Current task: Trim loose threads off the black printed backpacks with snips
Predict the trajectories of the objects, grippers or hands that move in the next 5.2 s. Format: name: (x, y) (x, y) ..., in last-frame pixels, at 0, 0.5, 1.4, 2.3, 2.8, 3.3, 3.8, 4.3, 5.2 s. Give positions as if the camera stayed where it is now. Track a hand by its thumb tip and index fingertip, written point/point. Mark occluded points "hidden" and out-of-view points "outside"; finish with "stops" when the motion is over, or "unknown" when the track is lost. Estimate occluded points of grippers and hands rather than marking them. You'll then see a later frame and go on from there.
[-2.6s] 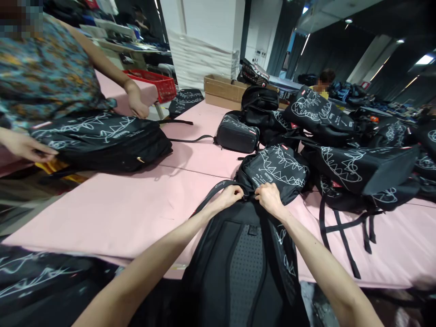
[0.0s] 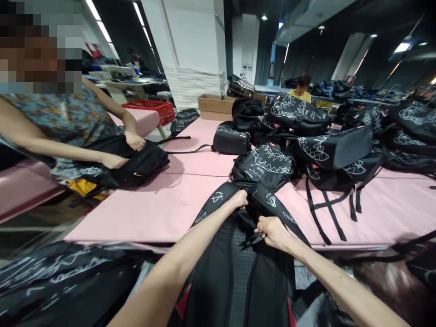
black backpack with white scribble print: (242, 263) (246, 277) (244, 269) (243, 276) (247, 276) (246, 274) (245, 271) (244, 274) (244, 269)
small thread snips: (258, 238) (268, 267) (253, 239) (255, 236) (263, 234) (263, 235) (263, 236) (263, 237) (265, 220)
left hand: (254, 203)/(248, 207) (236, 259)/(238, 262) (234, 253)/(239, 257) (246, 240)/(247, 238) (244, 234)/(249, 234) (242, 227)/(244, 231) (245, 229)/(246, 235) (253, 222)/(255, 222) (248, 219)/(248, 223)
right hand: (259, 229)/(262, 236) (275, 260)/(261, 251) (252, 241)/(251, 240) (257, 237)/(256, 237) (263, 234)/(262, 235) (255, 235)/(255, 235) (255, 225)/(254, 228) (264, 238)/(262, 242) (261, 225)/(260, 218)

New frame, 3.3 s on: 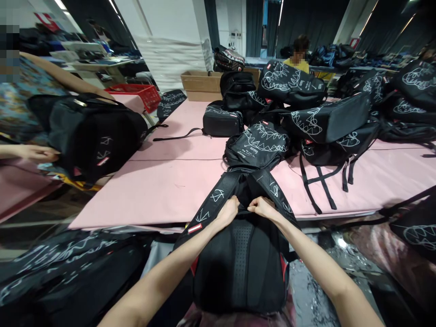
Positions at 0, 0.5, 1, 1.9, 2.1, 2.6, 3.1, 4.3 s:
black backpack with white scribble print: (242, 242) (240, 239) (240, 241) (240, 238) (240, 239) (239, 234) (237, 230) (241, 231)
small thread snips: (257, 209) (256, 209) (256, 210) (258, 195) hidden hidden hidden (304, 302)
left hand: (236, 203)/(238, 206) (238, 204)/(240, 209) (246, 197)/(249, 198) (243, 196)/(243, 199) (244, 195)/(241, 199) (238, 195)/(240, 198) (238, 193)/(241, 196) (216, 303)/(218, 271)
right hand: (249, 209)/(249, 209) (249, 200)/(248, 203) (258, 211)/(255, 214) (254, 200)/(253, 193) (252, 196)/(251, 193) (248, 196)/(248, 194) (249, 192)/(249, 193) (291, 297)/(293, 293)

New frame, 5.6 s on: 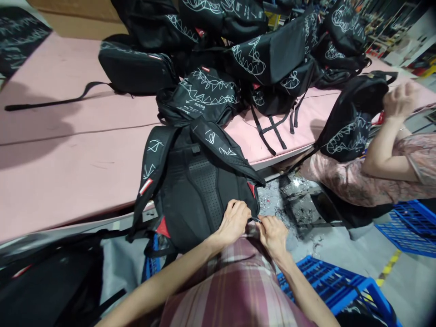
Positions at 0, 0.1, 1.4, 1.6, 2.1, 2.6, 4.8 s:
black backpack with white scribble print: (202, 189) (202, 190) (205, 182) (204, 184) (198, 188) (197, 188) (213, 194)
small thread snips: (257, 221) (257, 220) (260, 206) (259, 210) (215, 239) (202, 242) hidden
left hand: (249, 214)/(250, 217) (249, 214)/(250, 219) (180, 241)/(178, 229) (186, 249)/(190, 246) (185, 249)/(189, 252) (185, 250)/(187, 256) (178, 202)/(179, 197)
right hand: (257, 222)/(257, 219) (261, 221)/(259, 219) (254, 207)/(256, 204) (252, 210)/(256, 205) (216, 243)/(217, 233) (205, 242)/(206, 238) unknown

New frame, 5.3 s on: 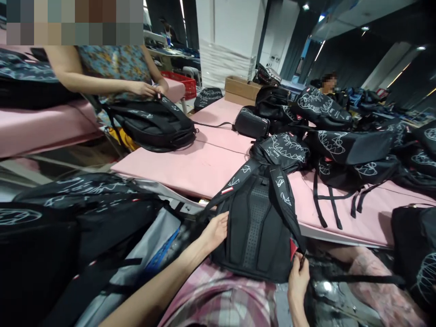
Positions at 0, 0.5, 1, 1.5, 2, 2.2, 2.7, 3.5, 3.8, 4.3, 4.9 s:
black backpack with white scribble print: (256, 225) (253, 225) (251, 221) (251, 218) (255, 213) (257, 207) (260, 200) (262, 203) (257, 212) stops
small thread snips: (301, 262) (306, 262) (305, 241) (304, 224) (289, 214) (304, 183) (305, 180) (302, 213) (285, 239) (285, 239) (292, 182)
left hand: (231, 213)/(235, 216) (235, 220)/(236, 225) (219, 202)/(217, 193) (220, 172)/(222, 171) (234, 166)/(231, 160) (242, 163)/(238, 155) (242, 157)/(243, 162) (264, 163)/(264, 164) (246, 170)/(239, 169) (246, 201)/(239, 209) (239, 198)/(237, 204)
right hand: (298, 256)/(295, 254) (298, 253)/(297, 251) (253, 225)/(250, 231) (299, 222)/(301, 221) (288, 212)/(291, 200) (296, 181)/(297, 179) (300, 178)/(294, 181) (291, 213)/(288, 208) (277, 239)/(279, 224) (277, 235)/(279, 221) (288, 182)/(286, 183)

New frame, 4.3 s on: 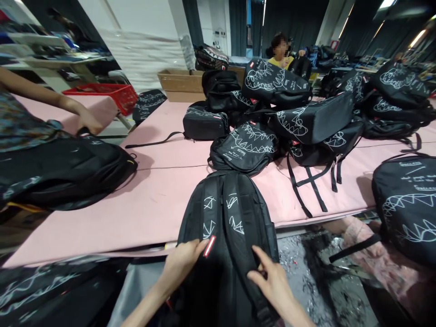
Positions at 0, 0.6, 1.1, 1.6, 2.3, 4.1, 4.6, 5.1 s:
black backpack with white scribble print: (223, 254) (226, 247) (227, 240) (231, 239) (233, 237) (201, 169) (214, 195) (174, 235)
small thread snips: (262, 272) (260, 188) (272, 189) (264, 190) (262, 188) (294, 193) (286, 199) (283, 215)
left hand: (205, 240)/(200, 254) (196, 240)/(198, 246) (219, 204)/(218, 203) (254, 186)/(251, 189) (253, 186)/(251, 189) unknown
right hand: (252, 271)/(253, 247) (255, 190)/(255, 191) (265, 188)/(263, 192) (265, 193)/(265, 191) (265, 189)/(264, 190) (281, 187)/(274, 190) (280, 196)/(274, 189) (280, 201)/(258, 184)

